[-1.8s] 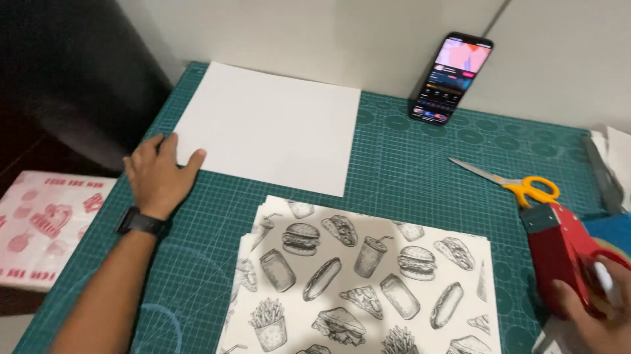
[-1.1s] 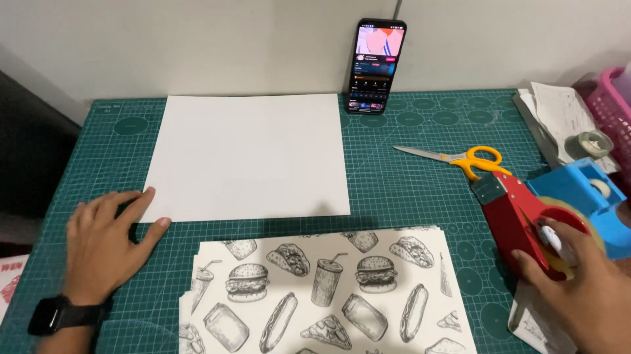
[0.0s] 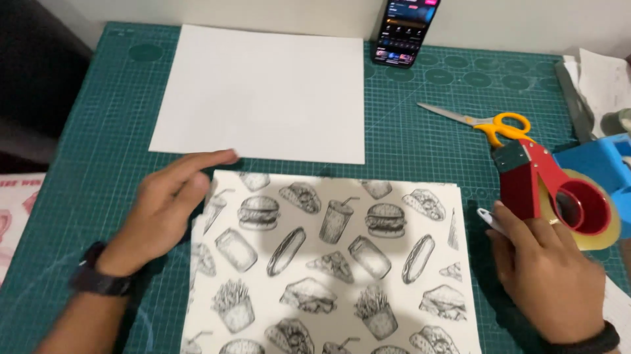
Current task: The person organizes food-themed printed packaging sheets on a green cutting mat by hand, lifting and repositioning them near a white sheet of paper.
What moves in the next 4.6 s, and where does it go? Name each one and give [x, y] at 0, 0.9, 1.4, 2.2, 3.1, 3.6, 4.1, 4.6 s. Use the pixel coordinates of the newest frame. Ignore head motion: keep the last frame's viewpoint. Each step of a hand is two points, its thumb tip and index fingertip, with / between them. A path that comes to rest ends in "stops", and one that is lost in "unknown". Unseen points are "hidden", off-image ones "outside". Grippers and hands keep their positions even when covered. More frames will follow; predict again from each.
stack of food-print sheets: [330, 275] [340, 285] [349, 300] [325, 248] [324, 252] [323, 245] [369, 255] [386, 255]
white pen: [493, 222] [489, 236] stops
white paper notepad: [617, 310] [617, 310] [617, 310] [617, 310] [617, 310] [617, 310] [617, 292] [575, 305]
left hand: [206, 174]/[233, 155] [206, 187]/[238, 193] [382, 213]/[384, 195] [408, 192]/[406, 212] [395, 211]/[410, 218] [410, 203]/[417, 210] [399, 205]/[417, 224] [391, 220]/[401, 223]
right hand: [498, 235]/[498, 210] [446, 199]/[431, 174] [437, 216]/[458, 181] [447, 207]/[468, 186] [472, 193]/[475, 179] [514, 206]/[525, 190] [509, 284]/[520, 252] [590, 311]/[624, 279]

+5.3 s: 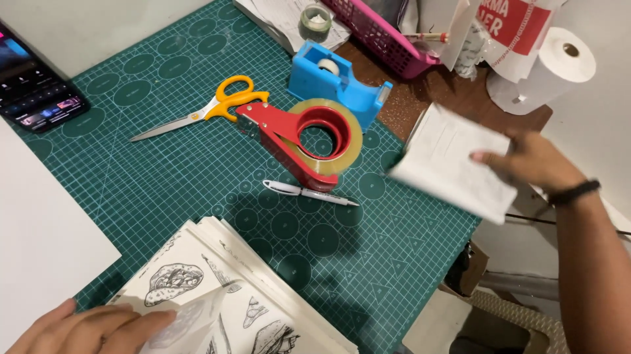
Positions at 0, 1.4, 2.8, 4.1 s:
stack of food-print sheets: [212, 310] [205, 327] [183, 352] outside
red packing tape dispenser: [301, 141] [483, 130] [493, 139] hidden
white pen: [310, 193] [310, 193] [367, 96] hidden
white paper notepad: [456, 162] [353, 179] stops
yellow-handled scissors: [209, 111] [209, 111] [374, 124] [348, 161]
left hand: [161, 353]/[169, 309] [142, 332]/[168, 315] [135, 336]/[165, 327] outside/[140, 346]
right hand: [473, 157]/[488, 149] [490, 172]/[506, 147] [356, 134]/[381, 92] [189, 280]/[179, 253]

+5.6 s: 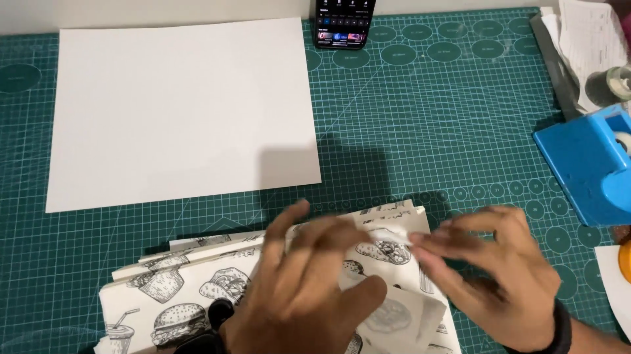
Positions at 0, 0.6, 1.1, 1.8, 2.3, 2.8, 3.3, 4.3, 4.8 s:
left hand: [376, 287]/[364, 243] [390, 300]/[383, 288] [394, 301]/[373, 296] [371, 298]/[365, 287] [366, 298]/[374, 286] [387, 304]/[374, 291] [378, 283]/[365, 291] [357, 277]/[372, 288] [361, 274]/[374, 293]
right hand: [414, 252]/[430, 240] [458, 264]/[485, 257] [422, 256]/[431, 224] [426, 282]/[445, 260] [438, 273]/[461, 262] [450, 275]/[470, 272] [451, 269]/[475, 269] [438, 252]/[442, 237] [436, 252]/[441, 234]

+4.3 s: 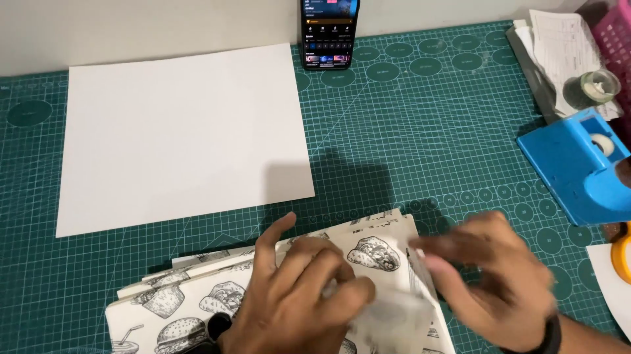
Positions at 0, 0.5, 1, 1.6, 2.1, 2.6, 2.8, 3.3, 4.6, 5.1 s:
left hand: [343, 285]/[357, 294] [346, 281]/[358, 298] [340, 283]/[353, 290] [387, 339]/[368, 276] [363, 306]/[360, 287] [360, 306]/[360, 293] [356, 297]/[357, 293] [347, 302]/[358, 292] [366, 317]/[361, 293] [354, 313]/[358, 296]
right hand: [420, 258]/[423, 243] [418, 257]/[422, 240] [426, 261]/[425, 238] [403, 260]/[421, 232] [414, 263]/[431, 241] [393, 265]/[410, 247] [431, 264]/[440, 252] [419, 276]/[439, 259] [406, 263]/[414, 247] [410, 270]/[423, 258]

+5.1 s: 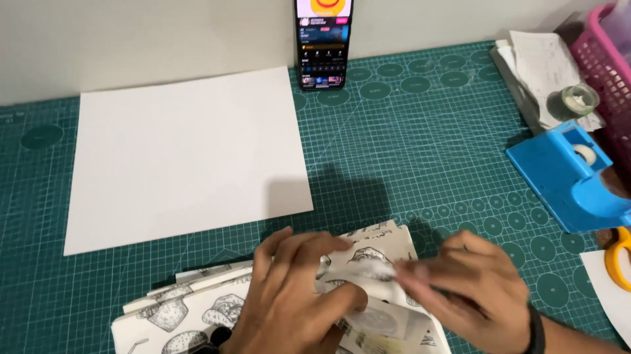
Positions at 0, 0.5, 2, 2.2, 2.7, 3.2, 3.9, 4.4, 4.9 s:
left hand: [352, 323]/[354, 305] [346, 326]/[350, 303] [336, 296]/[353, 299] [358, 317]/[354, 297] [358, 315]/[354, 292] [362, 323]/[347, 302] [321, 298]/[347, 288] [353, 300]/[350, 289] [339, 285]/[357, 292]
right hand: [403, 278]/[414, 267] [404, 286]/[420, 269] [412, 267]/[420, 247] [396, 268]/[406, 248] [397, 266]/[407, 248] [396, 271]/[406, 251] [410, 268]/[419, 251] [402, 265]/[412, 240] [395, 262]/[404, 235]

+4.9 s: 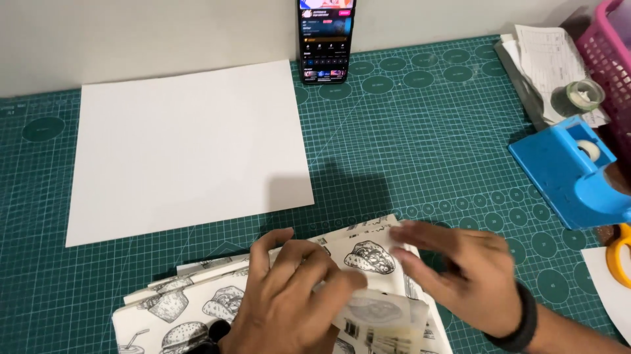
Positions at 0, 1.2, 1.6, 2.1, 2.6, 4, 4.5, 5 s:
left hand: [338, 278]/[356, 285] [342, 312]/[345, 304] [360, 314]/[344, 307] [346, 300]/[350, 306] [376, 340]/[355, 306] [352, 301]/[349, 302] [372, 333]/[353, 295] [362, 324]/[349, 299]
right hand: [395, 256]/[404, 230] [396, 272]/[407, 252] [394, 261]/[405, 231] [396, 260]/[400, 240] [392, 263]/[401, 243] [392, 264]/[410, 231] [395, 263]/[407, 242] [394, 262]/[403, 243]

